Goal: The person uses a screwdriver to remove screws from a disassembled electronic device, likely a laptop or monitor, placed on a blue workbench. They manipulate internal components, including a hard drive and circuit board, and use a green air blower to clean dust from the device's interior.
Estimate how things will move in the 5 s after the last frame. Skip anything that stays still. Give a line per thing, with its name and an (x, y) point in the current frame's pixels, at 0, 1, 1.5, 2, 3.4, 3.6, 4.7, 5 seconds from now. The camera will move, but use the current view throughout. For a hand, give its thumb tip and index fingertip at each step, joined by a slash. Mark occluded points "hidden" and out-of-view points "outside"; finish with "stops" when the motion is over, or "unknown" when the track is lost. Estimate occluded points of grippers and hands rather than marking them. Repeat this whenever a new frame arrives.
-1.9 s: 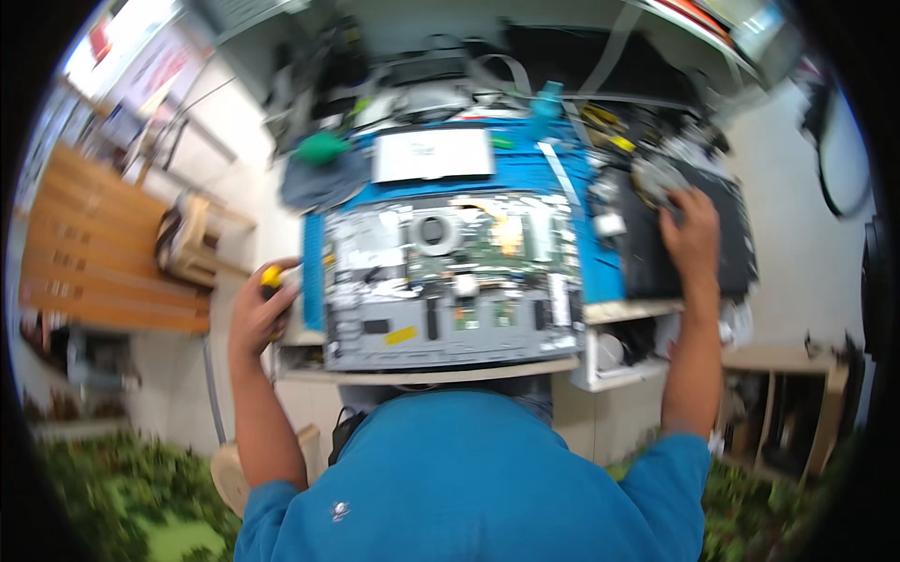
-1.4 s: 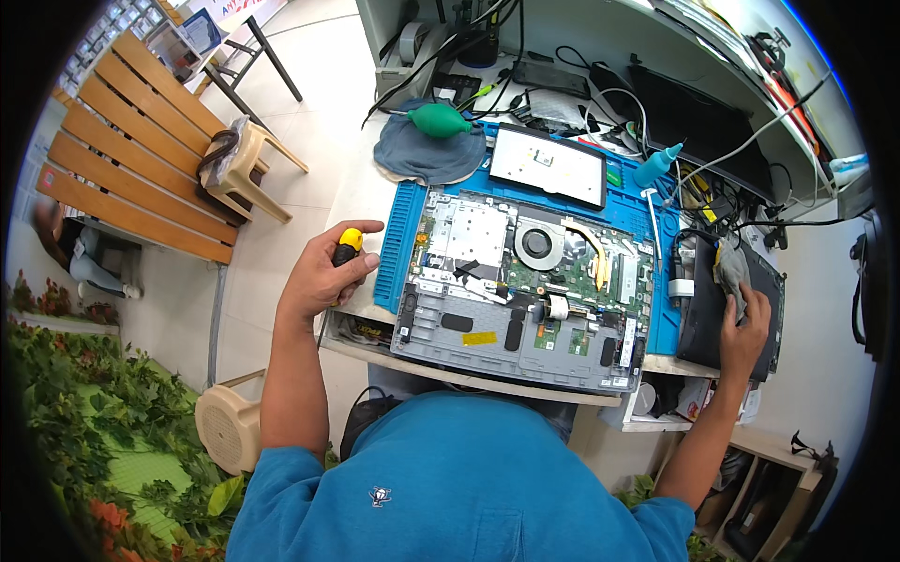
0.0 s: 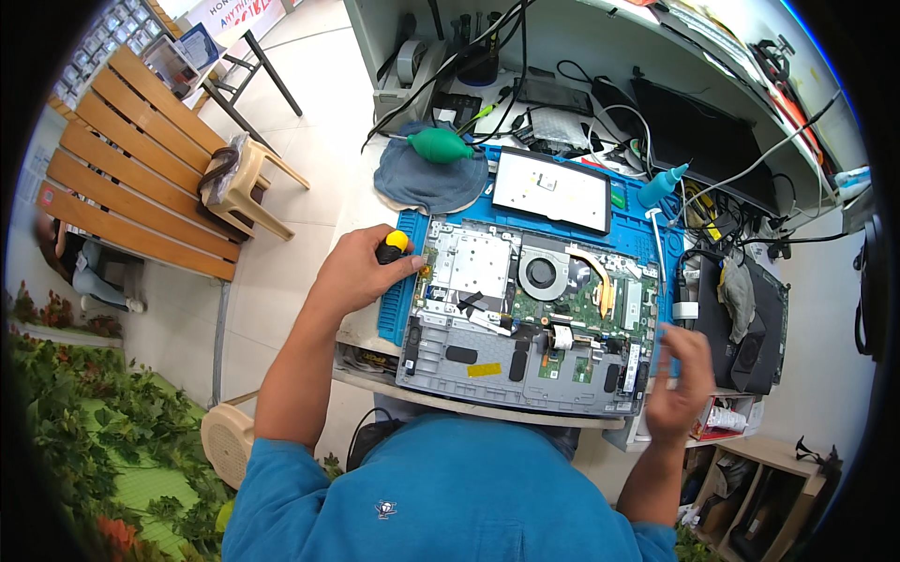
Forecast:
yellow and black screwdriver: (391, 249) (402, 248) (398, 249) (392, 98) (523, 133) (512, 125) (338, 186) (337, 185)
left hand: (420, 263)/(402, 255) (427, 259)/(408, 257) (422, 259)/(406, 251) (426, 114)/(407, 68) (544, 166)/(531, 71) (532, 160)/(512, 64) (369, 188)/(299, 140) (369, 187)/(298, 139)
right hand: (659, 354)/(664, 323) (450, 299)/(440, 260) (447, 299)/(438, 261) (437, 301)/(434, 264) (431, 308)/(435, 262) (430, 307)/(434, 263) (441, 304)/(440, 262) (441, 303)/(440, 261)

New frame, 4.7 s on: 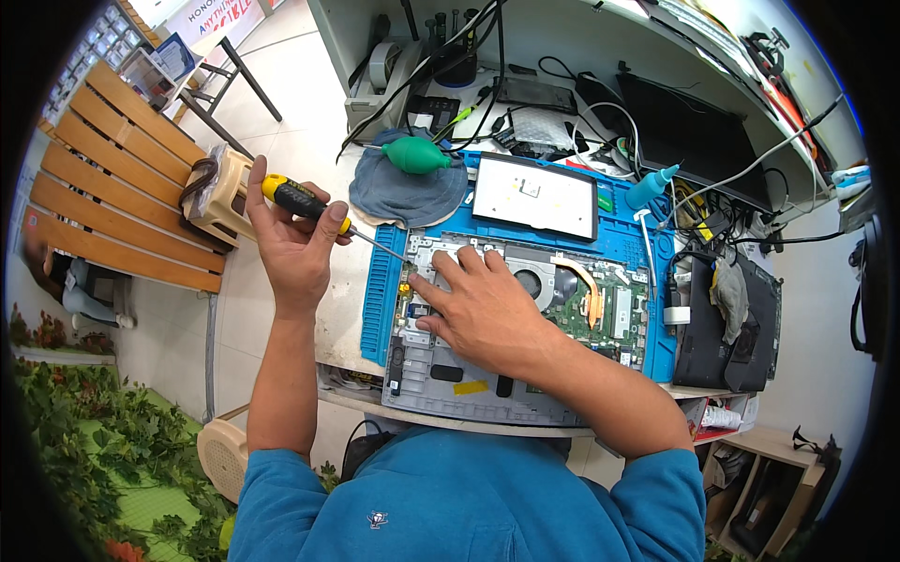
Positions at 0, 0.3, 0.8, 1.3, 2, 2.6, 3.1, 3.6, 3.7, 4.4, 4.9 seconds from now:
yellow and black screwdriver: (309, 205) (308, 205) (310, 206) (351, 183) (384, 178) (388, 207) (393, 199) (388, 200) (382, 200) (381, 201) (392, 199)
left hand: (341, 206)/(267, 159) (342, 205)/(266, 158) (346, 207)/(269, 156) (389, 205)/(328, 116) (416, 202)/(385, 113) (396, 185)/(400, 153) (398, 191)/(421, 170) (393, 192)/(419, 167) (388, 189)/(416, 164) (404, 209)/(426, 158) (418, 198)/(417, 163)

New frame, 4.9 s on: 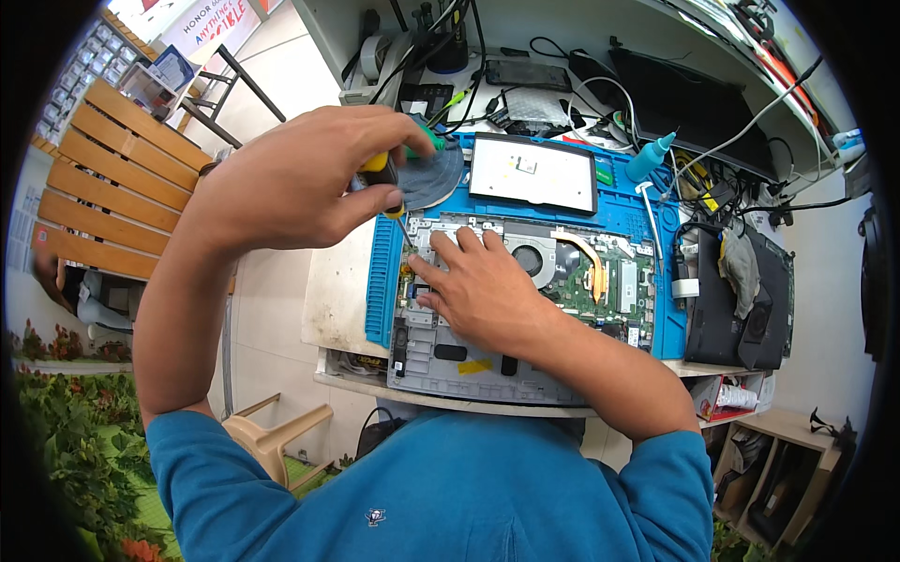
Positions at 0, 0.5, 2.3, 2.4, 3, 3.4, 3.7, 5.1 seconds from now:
yellow and black screwdriver: (384, 178) (395, 185) (374, 201) (375, 203) (277, 246) (258, 308) (251, 330) (299, 551)
left hand: (408, 175)/(406, 143) (423, 178)/(418, 150) (379, 183)/(394, 147) (378, 184)/(395, 149) (271, 244)/(260, 206) (241, 307)/(231, 279) (213, 336)/(209, 301) outside/(374, 521)
right hand: (422, 298)/(419, 259) (415, 292)/(422, 268) (421, 296)/(419, 261) (420, 296)/(419, 261) (443, 308)/(417, 293) (453, 308)/(416, 293) (467, 303)/(441, 291) (678, 546)/(687, 536)

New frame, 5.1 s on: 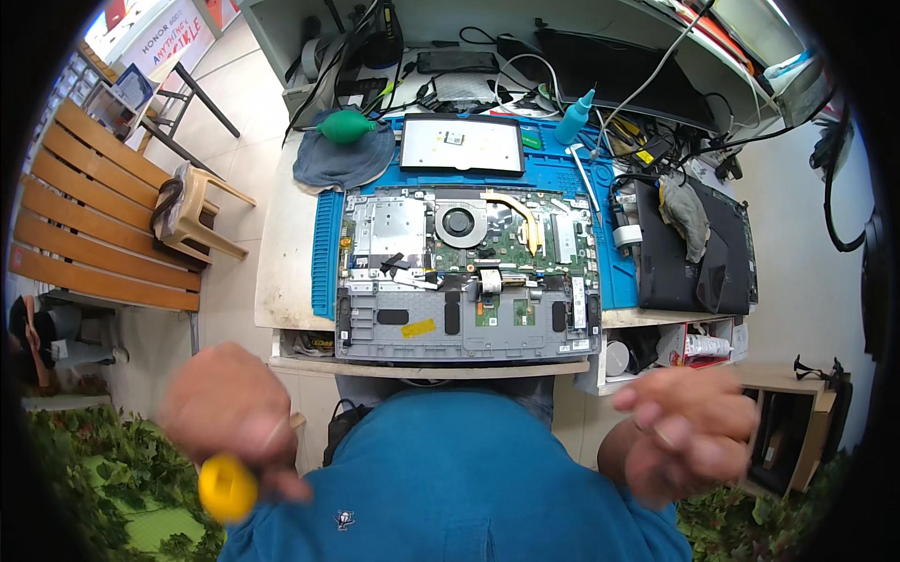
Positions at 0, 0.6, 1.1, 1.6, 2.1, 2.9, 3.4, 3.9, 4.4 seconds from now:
yellow and black screwdriver: (231, 478) (205, 536) (344, 144) (312, 97) (345, 82) (382, 101) (357, 93) (361, 79) (324, 94)
left hand: (306, 509)/(301, 440) outside/(107, 537) (364, 155)/(361, 132) (344, 97)/(330, 92) (376, 94)/(357, 50) (413, 123)/(366, 42) (391, 111)/(327, 37) (400, 95)/(323, 21) (350, 98)/(274, 42)
right hand: (653, 466)/(660, 452) (750, 550)/(767, 527) (576, 187)/(572, 177) (525, 190)/(528, 178) (524, 191)/(533, 194) (526, 194)/(535, 195) (521, 189)/(527, 179) (459, 178)/(465, 154) (525, 162)/(535, 171)

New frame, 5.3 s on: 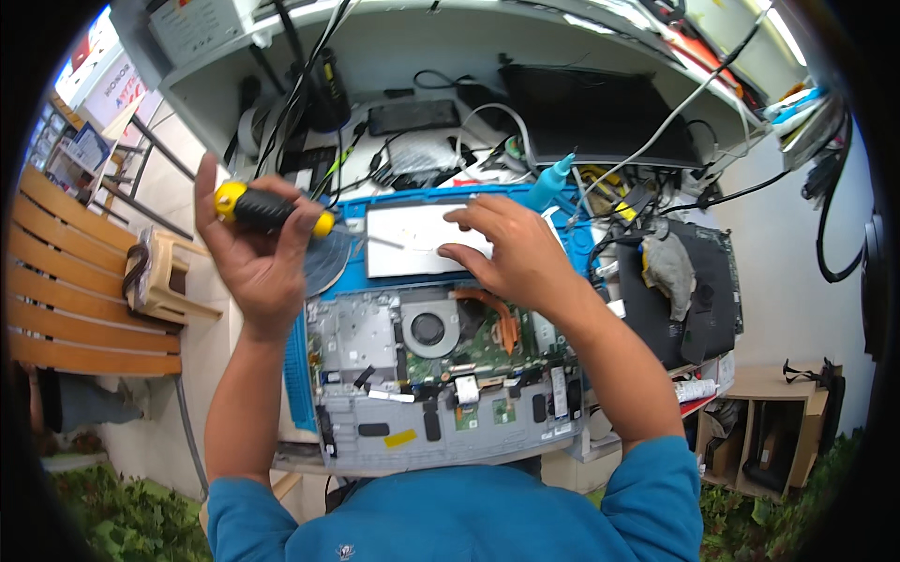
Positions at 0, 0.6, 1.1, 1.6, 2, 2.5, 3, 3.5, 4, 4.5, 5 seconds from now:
yellow and black screwdriver: (276, 214) (252, 205) (248, 210) (225, 218) (202, 269) (205, 273) (244, 274) (296, 304) (255, 250) (231, 239) (252, 270)
tiny screw: hidden hidden hidden hidden (407, 302) (401, 320) (397, 332) hidden hidden hidden hidden
left hand: (310, 213)/(210, 156) (288, 201)/(192, 160) (283, 207)/(186, 162) (263, 215)/(161, 157) (231, 273)/(123, 193) (235, 276)/(131, 187) (317, 301)/(178, 153) (368, 335)/(300, 219) (305, 263)/(246, 161) (268, 238)/(212, 171) (302, 276)/(232, 200)
right hand: (451, 241)/(460, 220) (471, 226)/(461, 214) (503, 257)/(503, 252) (454, 271)/(462, 261) (419, 311)/(428, 306) (407, 329)/(420, 321) (411, 343)/(415, 337) (377, 350)/(387, 338) (348, 341)/(356, 328) (352, 304)/(340, 311) (364, 309)/(350, 315)

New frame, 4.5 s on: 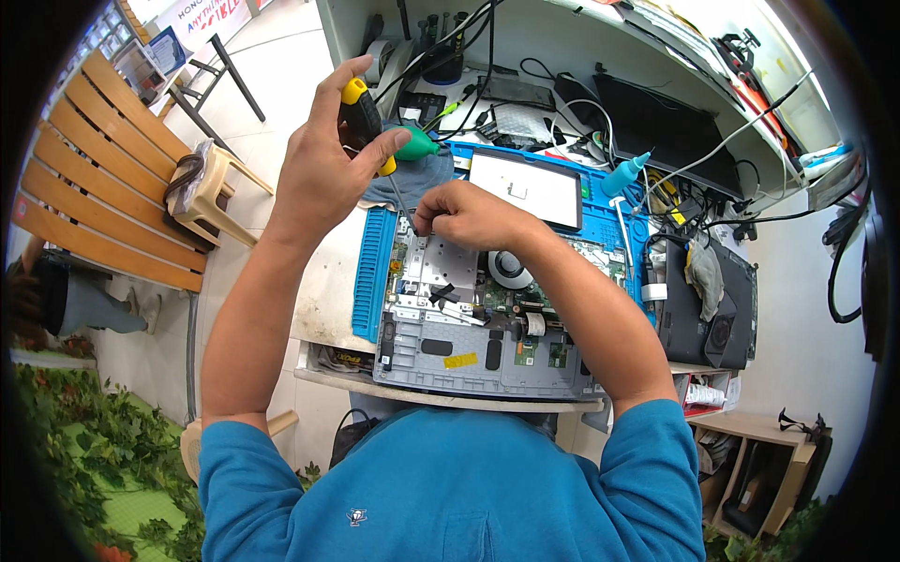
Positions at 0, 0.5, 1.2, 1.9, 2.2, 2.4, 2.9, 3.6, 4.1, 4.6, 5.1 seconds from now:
yellow and black screwdriver: (367, 126) (387, 154) (404, 165) (353, 156) (360, 156) (366, 157) (421, 177) (414, 179) (409, 175) (412, 187) (412, 197)
left hand: (405, 136)/(369, 65) (427, 176)/(396, 88) (436, 188)/(422, 104) (388, 162)/(344, 101) (398, 165)/(352, 100) (404, 168)/(362, 99) (443, 212)/(454, 129) (416, 171)/(443, 151) (417, 173)/(456, 140) (420, 166)/(436, 142) (422, 161)/(435, 135)
right hand: (441, 228)/(424, 234) (448, 237)/(431, 241) (437, 241)/(427, 239) (441, 237)/(431, 226) (438, 245)/(433, 233) (436, 249)/(430, 236) (431, 255)/(431, 236) (436, 269)/(441, 237) (476, 270)/(444, 245) (463, 297)/(426, 284) (460, 320)/(430, 305)

